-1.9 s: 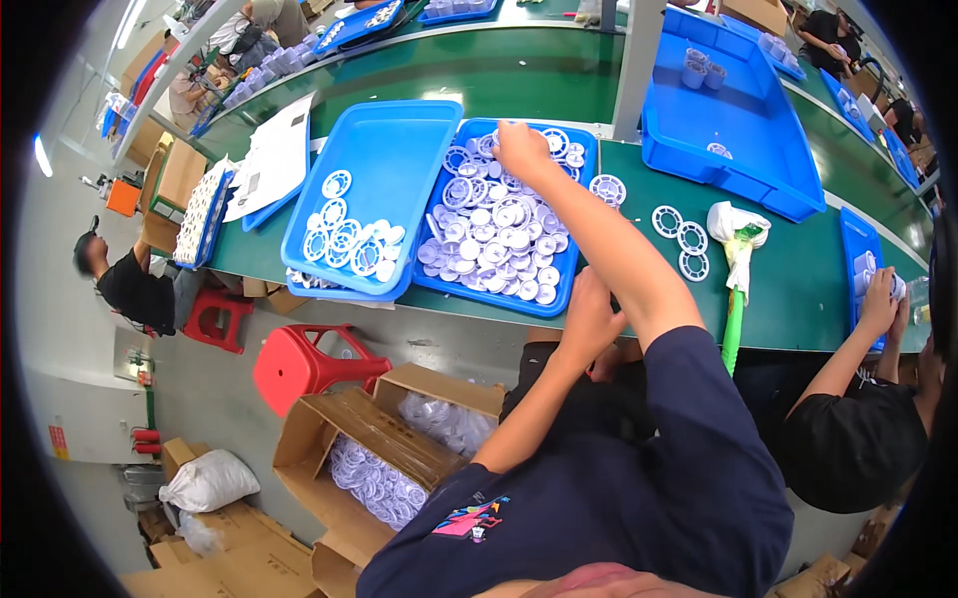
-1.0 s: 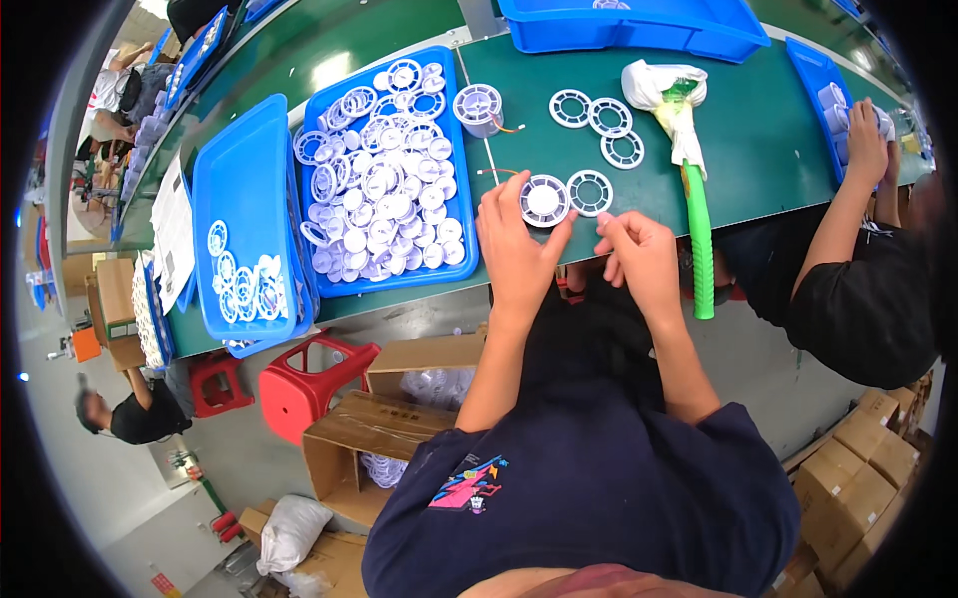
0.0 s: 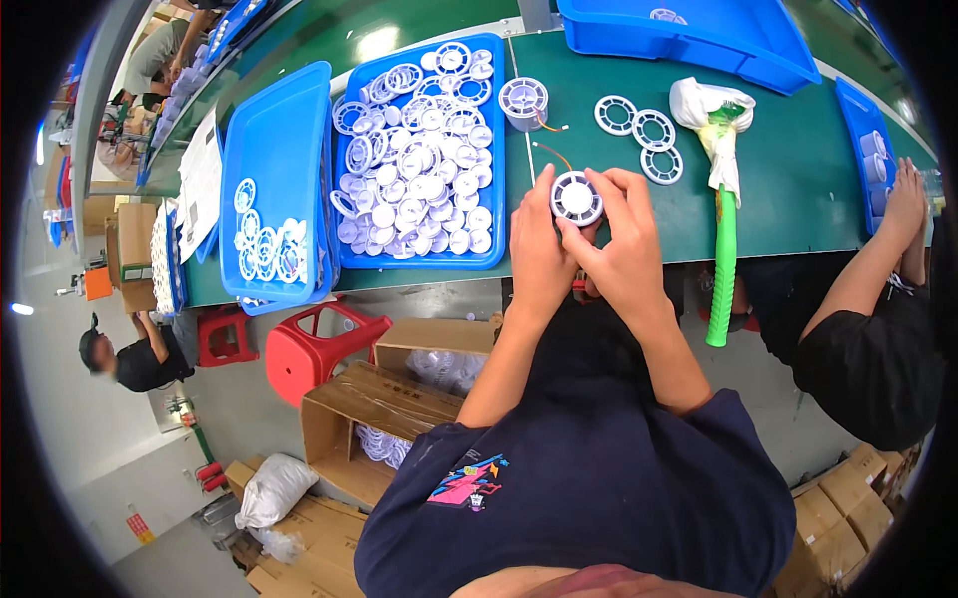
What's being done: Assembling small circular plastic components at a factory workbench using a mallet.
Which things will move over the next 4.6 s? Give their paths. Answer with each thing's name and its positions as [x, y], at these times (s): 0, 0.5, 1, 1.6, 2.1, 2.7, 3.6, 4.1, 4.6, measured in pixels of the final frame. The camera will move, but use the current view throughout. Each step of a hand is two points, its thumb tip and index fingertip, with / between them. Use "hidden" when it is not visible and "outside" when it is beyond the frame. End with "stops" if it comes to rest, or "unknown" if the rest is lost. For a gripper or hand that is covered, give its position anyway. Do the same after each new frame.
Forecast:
green-handled mallet with cloth-wrapped head: [724, 184] [724, 184] [734, 176] [692, 237] [716, 225] [757, 252] [684, 226] [683, 209] [695, 214]
white cylindrical housing with wire: [576, 200] [583, 202] [628, 194] [629, 194] [628, 196] [625, 197] [600, 200] [614, 195] [611, 199]
white slotted plastic ring: [576, 197] [580, 199] [626, 190] [628, 192] [627, 195] [624, 196] [600, 199] [615, 193] [615, 197]
left hand: [590, 223]/[545, 169] [600, 216]/[551, 173] [637, 215]/[609, 161] [644, 220]/[620, 160] [638, 225]/[599, 158] [629, 223]/[591, 157] [611, 213]/[579, 156] [625, 216]/[594, 153] [607, 220]/[596, 160]
right hand: [567, 226]/[589, 178] [600, 206]/[624, 162] [720, 178]/[725, 170] [677, 228]/[694, 197] [685, 217]/[695, 192] [722, 244]/[714, 227] [649, 224]/[655, 177] [656, 209]/[650, 190] [667, 209]/[648, 187]

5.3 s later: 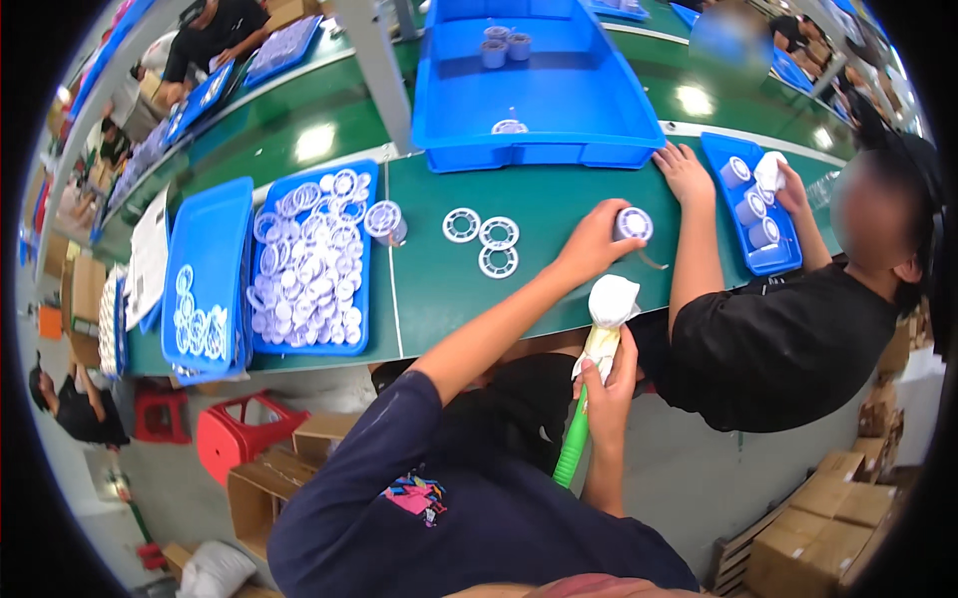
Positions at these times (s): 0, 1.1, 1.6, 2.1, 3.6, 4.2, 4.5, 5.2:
green-handled mallet with cloth-wrapped head: [599, 356] [545, 253] [540, 277] stops
white cylindrical housing with wire: [386, 223] [427, 272] [446, 299] [452, 305] [448, 304] [442, 296] stops
white slotted plastic ring: [461, 224] [461, 224] [461, 224] [461, 224] [461, 224] [461, 224] [466, 215] [439, 297]
left hand: [639, 246]/[625, 205] [433, 292]/[426, 245] [469, 315]/[436, 267] [471, 319]/[442, 274] [460, 321]/[442, 279] [461, 315]/[432, 276] [459, 312]/[421, 267] [465, 311]/[419, 276]
right hand: [587, 357]/[619, 320] [518, 275]/[534, 247] [479, 281]/[486, 266] [375, 246]/[374, 230] [458, 314]/[458, 294] [472, 263]/[473, 249] [471, 231]/[474, 206] [436, 317]/[451, 280]

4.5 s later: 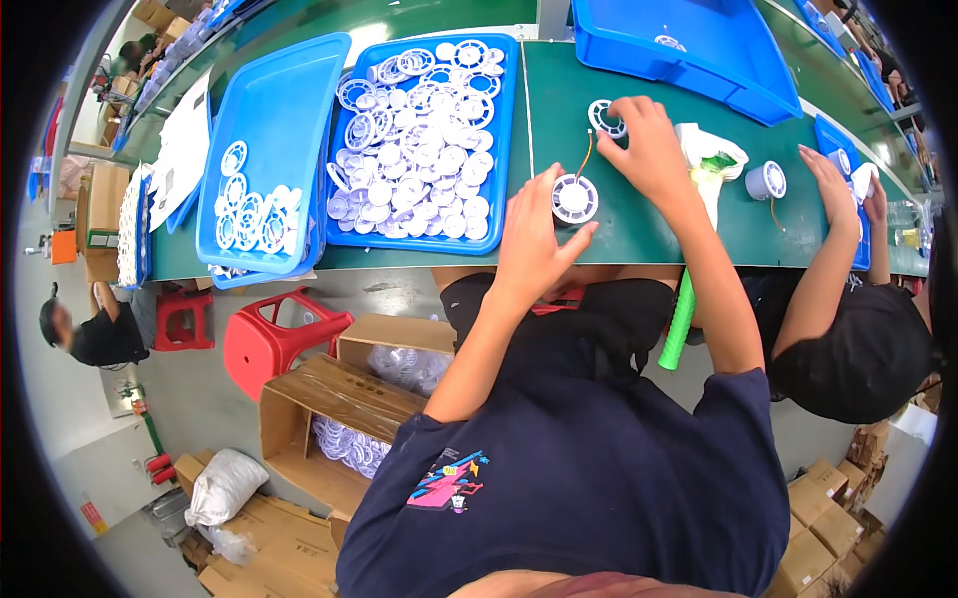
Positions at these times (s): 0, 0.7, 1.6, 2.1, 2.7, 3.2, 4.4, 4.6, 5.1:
green-handled mallet with cloth-wrapped head: [705, 202] [705, 202] [737, 222] [692, 255] [717, 257] [705, 249] [712, 242] [712, 237] [738, 227]
white cylindrical housing with wire: [573, 200] [581, 205] [644, 202] [648, 203] [648, 200] [648, 198] [646, 203] [653, 204] [655, 199]
white slotted plastic ring: [606, 118] [580, 203] [635, 204] [638, 205] [642, 201] [643, 198] [647, 201] [653, 203] [653, 196]
small white round cap: [573, 197] [581, 202] [644, 201] [649, 203] [649, 199] [648, 197] [647, 201] [654, 203] [654, 196]
left hand: [590, 224]/[558, 165] [599, 224]/[556, 175] [640, 229]/[631, 176] [644, 233]/[634, 173] [641, 227]/[624, 168] [641, 223]/[626, 168] [656, 226]/[635, 164] stops
right hand: [608, 137]/[615, 111] [572, 226]/[596, 186] [718, 208]/[737, 172] [677, 265]/[665, 246] [677, 258]/[687, 258] [679, 260]/[687, 244] [686, 251]/[695, 237] [691, 252]/[697, 242] [702, 238]/[708, 232]

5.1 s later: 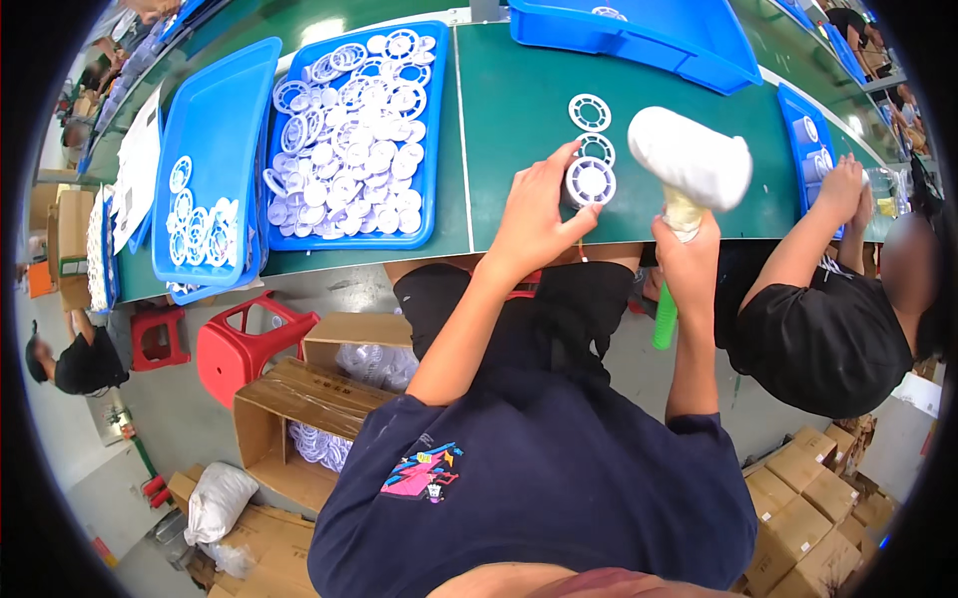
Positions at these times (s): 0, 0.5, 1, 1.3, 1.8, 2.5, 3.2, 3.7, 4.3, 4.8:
green-handled mallet with cloth-wrapped head: [683, 206] [651, 205] [644, 182] stops
white cylindrical housing with wire: [590, 184] [573, 198] [552, 177] [699, 173] [720, 163] stops
white slotted plastic ring: [590, 181] [575, 197] [562, 154] [698, 150] [723, 158] [724, 152] [733, 154] stops
white cylindrical housing with wire: [608, 13] [608, 13] [608, 13] [608, 13] [608, 13] [608, 13] [608, 13] [598, 21] outside outside
small white round cap: [590, 181] [579, 197] [651, 176] [685, 167] [727, 158] [724, 153] [735, 152] [735, 152] hidden hidden
left hand: [593, 214]/[574, 147] [585, 223]/[562, 160] [516, 142]/[603, 136] [698, 175]/[700, 133] [721, 178]/[719, 139] [715, 187]/[712, 145] [554, 213]/[550, 196] [549, 217]/[545, 203] [540, 218]/[537, 207] [540, 225]/[538, 211]
right hand: [650, 220]/[656, 213] [625, 204]/[638, 181] [636, 177]/[655, 147] [664, 164]/[668, 147] [666, 173]/[664, 165] [672, 162]/[675, 156] [617, 19]/[625, 11] [598, 15]/[595, 7] outside outside

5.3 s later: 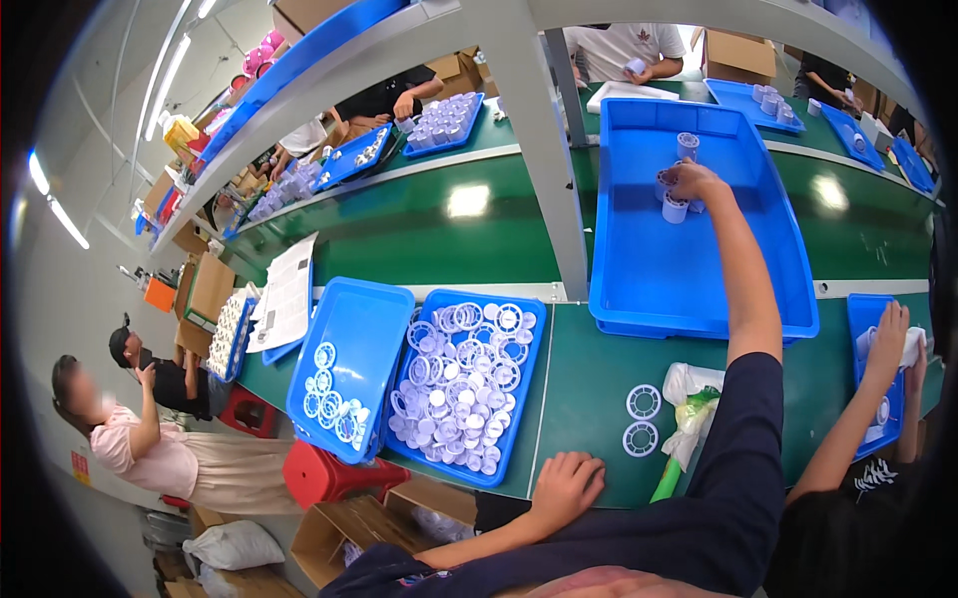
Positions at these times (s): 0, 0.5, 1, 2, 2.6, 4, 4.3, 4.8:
white cylindrical housing with wire: [674, 208] [683, 251] [694, 275] [577, 409] [593, 441] [580, 457] stops
bunch of white cylindrical housings: [678, 188] [687, 224] [695, 242] [572, 377] stops
left hand: [600, 474]/[599, 463] [604, 463]/[600, 457] [611, 458]/[606, 453] [589, 452]/[564, 422] [612, 452]/[589, 417] [586, 469]/[575, 436] stops
right hand: [674, 196]/[665, 180] [695, 233]/[681, 214] [709, 245]/[693, 225] [593, 387]/[583, 357] [511, 468]/[504, 457] [590, 469]/[588, 450] stops

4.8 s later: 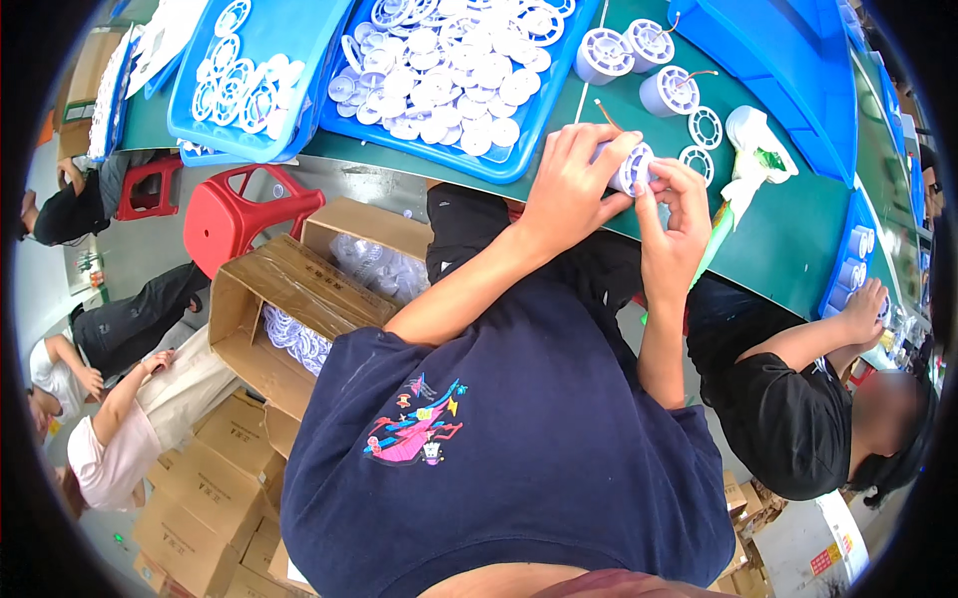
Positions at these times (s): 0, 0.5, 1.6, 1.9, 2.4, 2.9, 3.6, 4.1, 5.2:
green-handled mallet with cloth-wrapped head: [739, 194] [739, 194] [739, 194] [739, 194] [739, 194] [739, 194] [739, 194] [735, 209] [703, 232]
white slotted plastic ring: [696, 164] [696, 164] [650, 156] [656, 156] [605, 168] [603, 166] [601, 162] [618, 159] [629, 167]
white cylindrical housing with wire: [629, 167] [626, 164] [601, 166] [600, 166] [605, 171] [603, 170] [601, 164] [616, 163] [624, 168]
small white round cap: [641, 172] [633, 164] [602, 164] [601, 164] [605, 168] [603, 166] [601, 162] [618, 159] [627, 165]
left hand: [627, 192]/[637, 136] [623, 190]/[628, 134] [613, 194]/[594, 126] [614, 192]/[591, 123] [602, 192]/[590, 125] [608, 190]/[591, 124] [615, 193]/[592, 132] [633, 197]/[621, 131] [627, 193]/[640, 137]
right hand: [640, 190]/[652, 165] [632, 187]/[641, 169] [638, 181]/[667, 146] [640, 174]/[673, 138] [599, 200]/[627, 143] [596, 196]/[623, 143] [653, 167]/[683, 129] [743, 162]/[779, 160] [658, 223]/[705, 192]

